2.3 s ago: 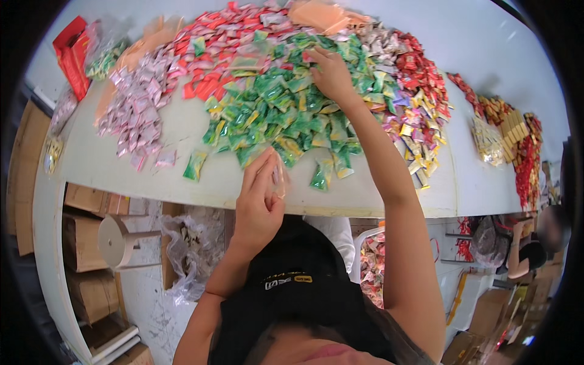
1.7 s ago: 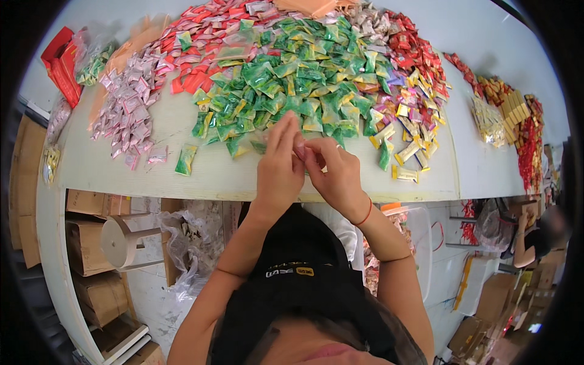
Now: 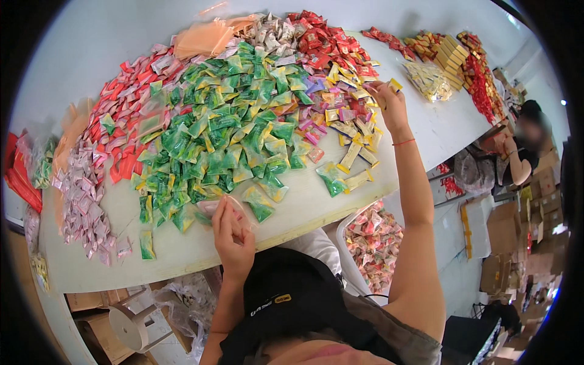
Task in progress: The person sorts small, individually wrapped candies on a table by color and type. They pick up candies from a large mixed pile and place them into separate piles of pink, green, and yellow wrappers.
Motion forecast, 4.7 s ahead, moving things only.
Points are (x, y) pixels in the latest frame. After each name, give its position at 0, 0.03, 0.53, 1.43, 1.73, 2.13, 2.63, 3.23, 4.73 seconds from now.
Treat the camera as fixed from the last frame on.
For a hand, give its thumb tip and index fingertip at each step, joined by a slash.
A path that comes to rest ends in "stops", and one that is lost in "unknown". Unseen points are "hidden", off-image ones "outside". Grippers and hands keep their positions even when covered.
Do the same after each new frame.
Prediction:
sheer peach drawstring pouch: (222, 211) (222, 210) (220, 209) (245, 272) (255, 275) (251, 271) (277, 272) (277, 271) (266, 272)
yellow and gold candy stick: (394, 86) (393, 88) (371, 48) (365, 214) (309, 302) (295, 297) (297, 291) hidden (295, 274)
brown and white wrapped candy: hidden hidden hidden (319, 231) (267, 287) (282, 279) hidden hidden hidden
left hand: (244, 224)/(230, 202) (244, 224)/(230, 202) (245, 224)/(231, 202) (240, 293)/(242, 271) (264, 295)/(246, 267) (273, 289)/(269, 266) (277, 289)/(271, 261) (275, 286)/(274, 261) (269, 279)/(257, 256)
right hand: (375, 90)/(370, 88) (373, 92)/(370, 91) (350, 55)/(352, 59) (316, 222)/(320, 216) (290, 299)/(280, 295) (296, 290)/(282, 287) (298, 291)/(268, 280) (297, 284)/(285, 279) (285, 273)/(287, 271)

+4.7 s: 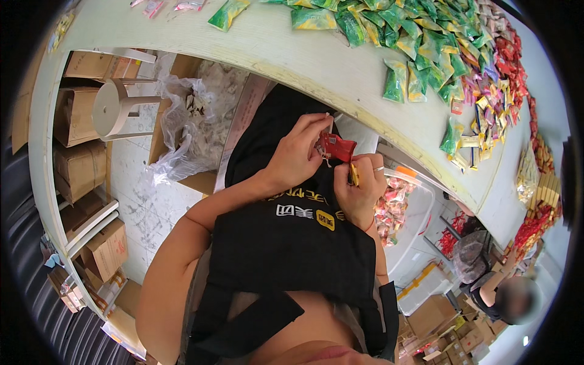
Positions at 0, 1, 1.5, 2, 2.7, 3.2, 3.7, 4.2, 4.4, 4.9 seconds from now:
sheer peach drawstring pouch: (324, 144) (331, 153) (326, 153) (313, 136) (329, 149) (324, 141) (307, 137) (317, 155) stops
yellow and gold candy stick: (354, 173) (331, 176) (348, 166) (338, 169) (353, 160) (332, 156) hidden hidden hidden hidden
red wrapped candy: (339, 147) (332, 159) hidden hidden hidden hidden hidden hidden hidden hidden
left hand: (318, 153)/(332, 122) (323, 172)/(344, 146) (328, 162)/(340, 135) (326, 173)/(347, 149) (322, 162)/(337, 135) (318, 182)/(346, 169) (319, 174)/(329, 148) (309, 162)/(301, 160) (310, 178)/(297, 174) (292, 176)/(280, 178)
right hand: (343, 163)/(351, 164) (328, 172)/(329, 160) (335, 153)/(339, 139) (328, 166)/(333, 148) (364, 152)/(357, 132) (336, 161)/(345, 157) (325, 159)/(329, 150) (319, 160)/(325, 155) (310, 165)/(320, 160) (315, 182)/(327, 175)

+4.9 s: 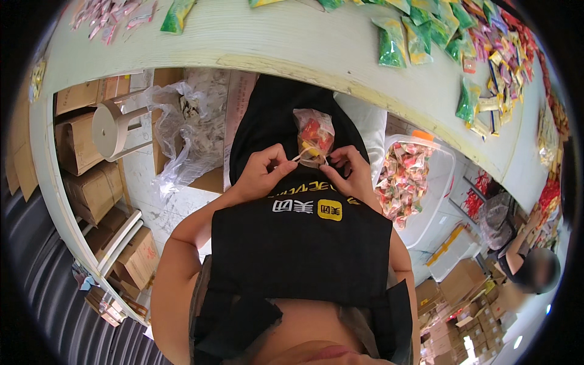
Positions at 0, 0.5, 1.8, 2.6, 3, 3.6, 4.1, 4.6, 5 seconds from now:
left hand: (295, 165)/(282, 169) (284, 143)/(281, 155) (286, 150)/(266, 139) unknown
right hand: (322, 166)/(334, 156) (346, 159)/(346, 162) (374, 159)/(376, 166) (419, 196)/(431, 190) (443, 183)/(450, 174) unknown

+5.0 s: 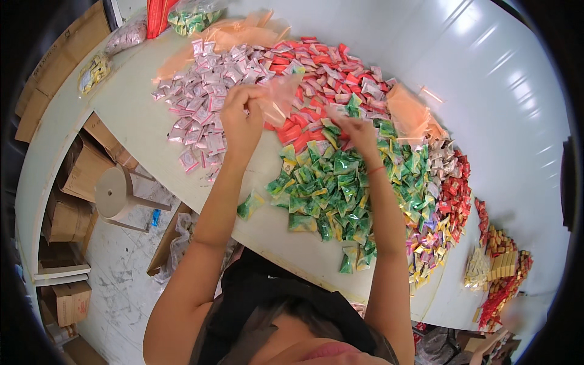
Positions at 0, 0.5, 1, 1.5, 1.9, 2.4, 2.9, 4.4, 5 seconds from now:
sheer peach drawstring pouch: (278, 98) (240, 67) (214, 68) (222, 66) (240, 68) (261, 77) (261, 84) (339, 260) (339, 270)
empty sheer pouch: (339, 117) (376, 105) stops
left hand: (250, 100)/(260, 94) (219, 85)/(215, 88) (205, 89)/(205, 81) (206, 88)/(205, 80) (223, 90)/(223, 82) (246, 94)/(245, 81) (251, 100)/(252, 84) (322, 261)/(346, 242) (329, 275)/(351, 256)
right hand: (342, 122)/(340, 118) (300, 121)/(299, 113) (291, 110)/(288, 106) (240, 121)/(243, 112) (344, 120)/(352, 122) (335, 120)/(347, 123) (333, 124)/(338, 114) (341, 273)/(342, 256) (338, 274)/(346, 265)

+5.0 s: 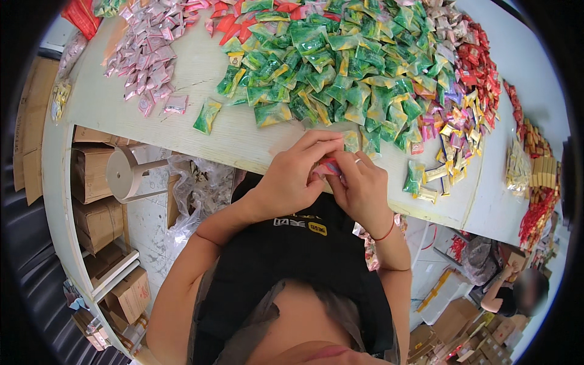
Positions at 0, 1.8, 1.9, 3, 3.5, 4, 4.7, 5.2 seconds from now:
sheer peach drawstring pouch: (319, 164) (315, 163) (318, 161) (338, 167) (347, 153) (343, 147) (342, 133) (340, 136)
left hand: (318, 174)/(340, 142) (321, 173)/(342, 139) (319, 173)/(341, 139) (313, 170)/(349, 149) (313, 157)/(349, 141) (313, 152)/(345, 133) (317, 139)/(347, 120) (314, 138)/(343, 122)
right hand: (332, 171)/(338, 157) (336, 174)/(334, 162) (338, 174)/(334, 163) (321, 191)/(329, 170) (436, 184)/(437, 169) (422, 140)/(426, 121) (482, 86)/(484, 92) (449, 28)/(459, 37)

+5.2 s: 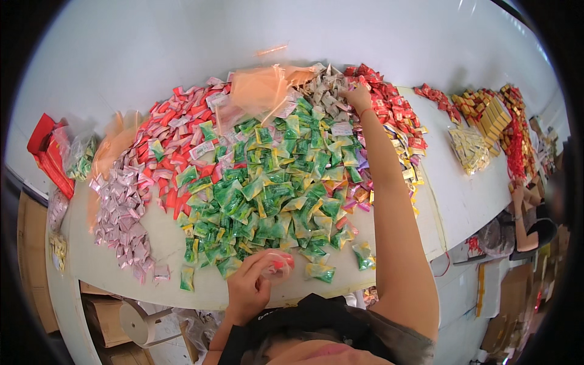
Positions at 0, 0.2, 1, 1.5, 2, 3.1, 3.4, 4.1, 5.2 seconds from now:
sheer peach drawstring pouch: (276, 266) (273, 270) (279, 278) (283, 276) (277, 276) (286, 270) (271, 265) (283, 267) (280, 289)
red wrapped candy: hidden hidden hidden (295, 284) (279, 281) hidden hidden (289, 266) (279, 283)
purple and yellow wrapped candies: hidden hidden (314, 294) (329, 288) (301, 307) (303, 273) (303, 282) (316, 287) (290, 283)
left hand: (260, 276)/(272, 257) (253, 282)/(266, 267) (278, 290)/(278, 263) (280, 287)/(280, 259) (276, 289)/(276, 264) (286, 288)/(285, 259) (287, 290)/(288, 263) (295, 299)/(301, 275) (303, 307)/(310, 288)
right hand: (340, 92)/(353, 92) (350, 91)/(351, 91) (308, 291)/(295, 283) (286, 284)/(297, 272) (297, 294)/(285, 290) (293, 267)/(293, 238) (289, 282)/(290, 243) (310, 290)/(313, 286) (296, 292)/(295, 265)

